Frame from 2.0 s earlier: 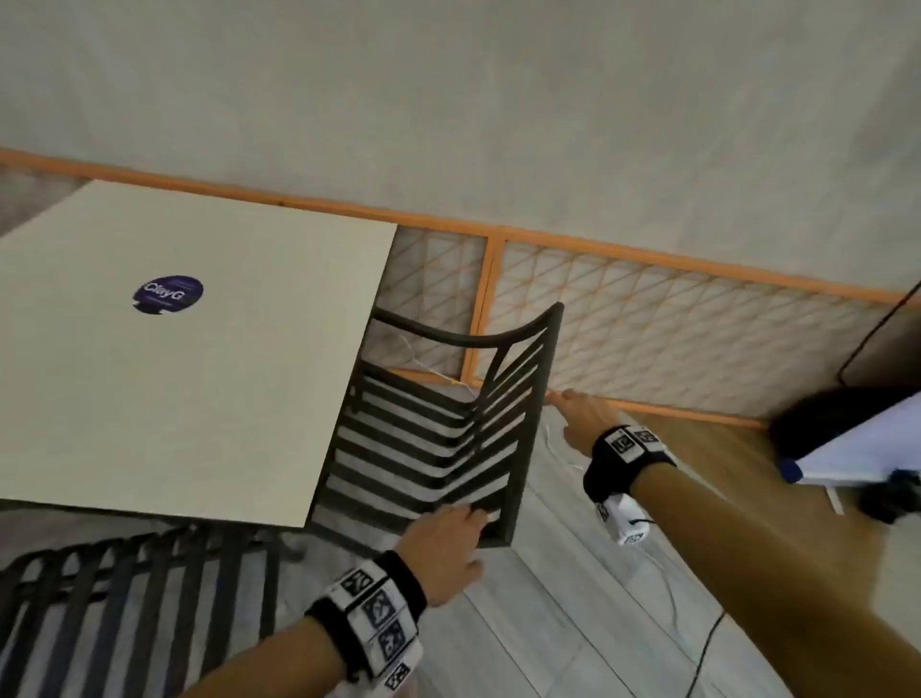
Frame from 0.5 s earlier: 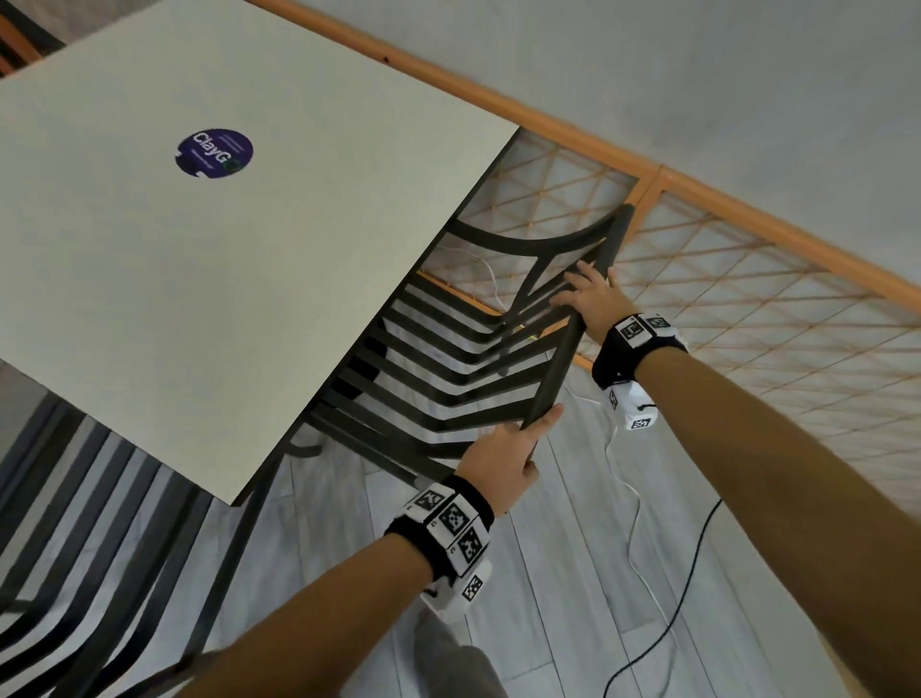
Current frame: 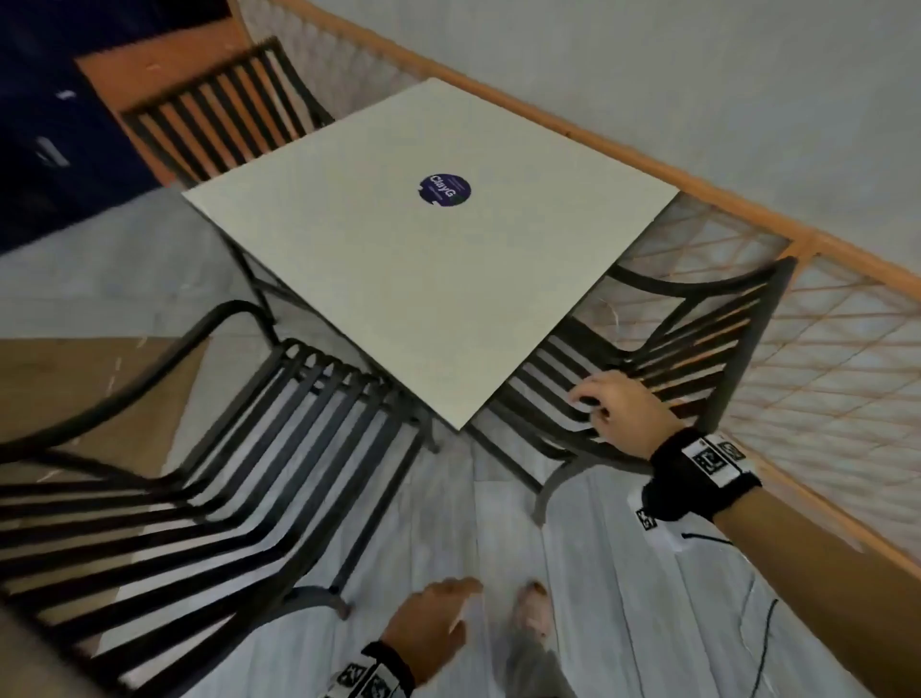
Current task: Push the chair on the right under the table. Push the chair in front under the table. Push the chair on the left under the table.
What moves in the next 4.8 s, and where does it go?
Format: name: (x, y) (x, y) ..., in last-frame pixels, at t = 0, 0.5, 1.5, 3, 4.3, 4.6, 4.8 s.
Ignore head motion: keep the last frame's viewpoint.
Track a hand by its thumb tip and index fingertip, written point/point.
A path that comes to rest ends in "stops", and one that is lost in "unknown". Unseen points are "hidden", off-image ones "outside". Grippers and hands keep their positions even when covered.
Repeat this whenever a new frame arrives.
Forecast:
dark slatted armchair: (230, 489) (230, 489) (194, 503) (156, 417) (109, 81) stops
dark slatted armchair: (237, 132) (237, 132) (237, 132) (237, 132) (251, 146) (266, 155) (260, 144)
left hand: (469, 620)/(486, 583) outside outside outside/(7, 414) outside/(3, 264) (45, 138)/(63, 148) (149, 78)/(170, 71)
right hand: (595, 410)/(569, 398) (90, 649)/(101, 606) (55, 673)/(68, 620) (41, 550)/(76, 538) (112, 82)/(148, 85) (150, 103)/(183, 101) (155, 106)/(184, 100)

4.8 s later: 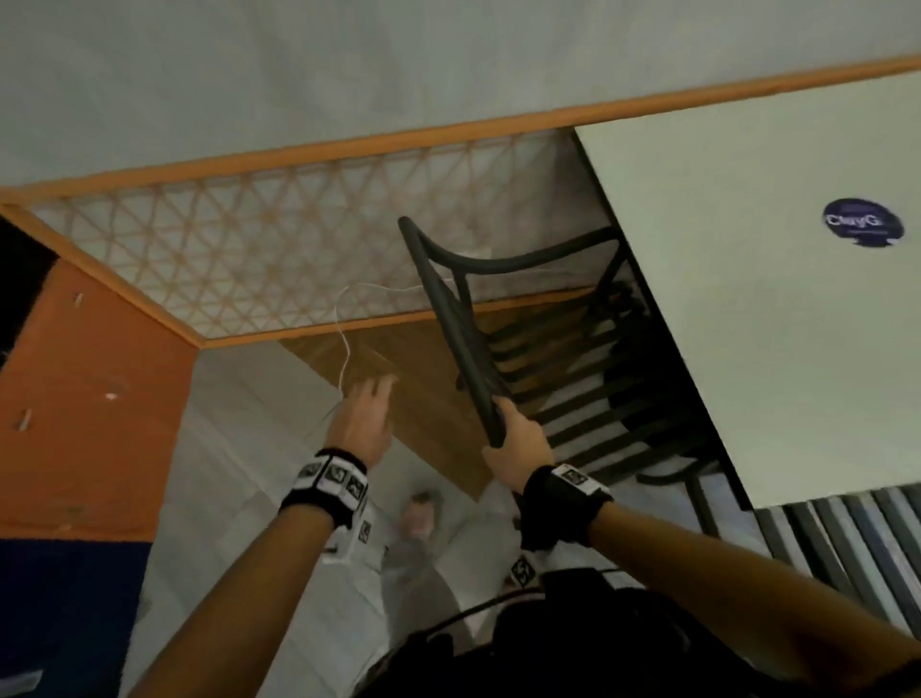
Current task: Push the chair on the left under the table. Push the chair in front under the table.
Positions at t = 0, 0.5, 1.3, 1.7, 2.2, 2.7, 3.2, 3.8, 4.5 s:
dark slatted armchair: (849, 554) (849, 554) (849, 554) (849, 554) (849, 554) (849, 554) (849, 554) (849, 554) outside
dark slatted armchair: (532, 360) (524, 344) (546, 300) (555, 298) (553, 326) (552, 314) (554, 318) (560, 332) (560, 332)
left hand: (381, 422)/(391, 383) (436, 311)/(454, 317) (483, 262)/(496, 264) (488, 263)/(504, 265) (507, 357)/(521, 348) (509, 340)/(521, 332) (509, 337)/(526, 332) (555, 475)/(564, 443) outside/(873, 613)
right hand: (485, 447)/(492, 399) (469, 412)/(481, 392) (497, 350)/(500, 332) (500, 345)/(519, 331) (592, 427)/(617, 423) (593, 405)/(600, 417) (594, 406)/(607, 419) (788, 665)/(793, 643) outside

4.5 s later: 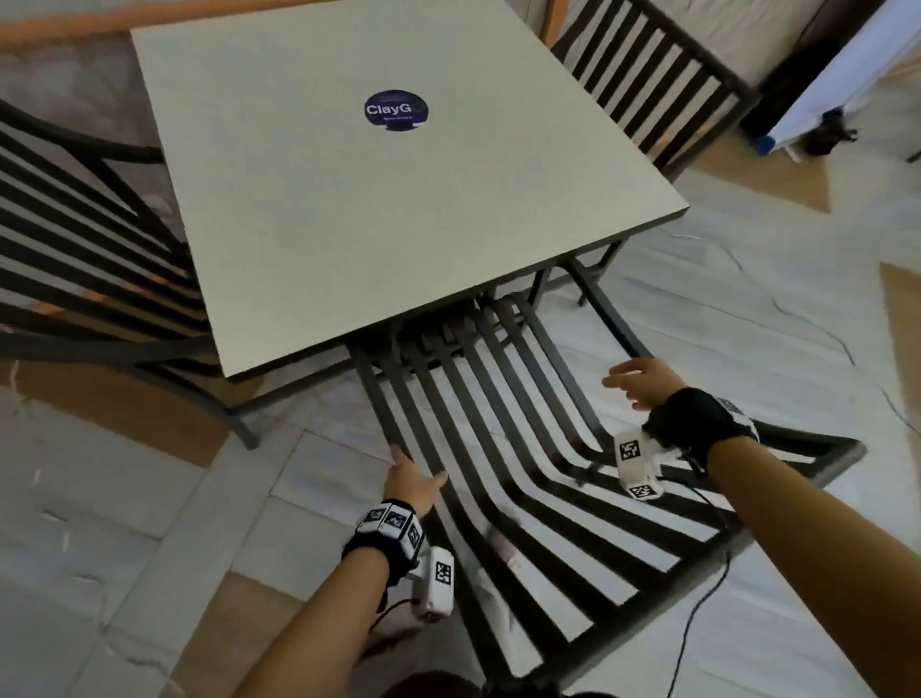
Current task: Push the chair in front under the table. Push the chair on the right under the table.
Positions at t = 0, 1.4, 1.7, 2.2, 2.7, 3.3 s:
dark slatted armchair: (640, 104) (640, 104) (640, 104) (640, 104) (641, 114) (612, 133)
dark slatted armchair: (540, 482) (586, 468) (619, 427) stops
left hand: (445, 473)/(392, 441) (466, 493)/(429, 480) (588, 400)/(587, 391) (783, 226)/(781, 224) (706, 174)/(699, 163) (650, 187)/(641, 188)
right hand: (601, 383)/(608, 379) (671, 400)/(671, 370) (747, 326)/(742, 315) (904, 128)/(891, 120) (758, 77)/(752, 61) (714, 88)/(716, 81)

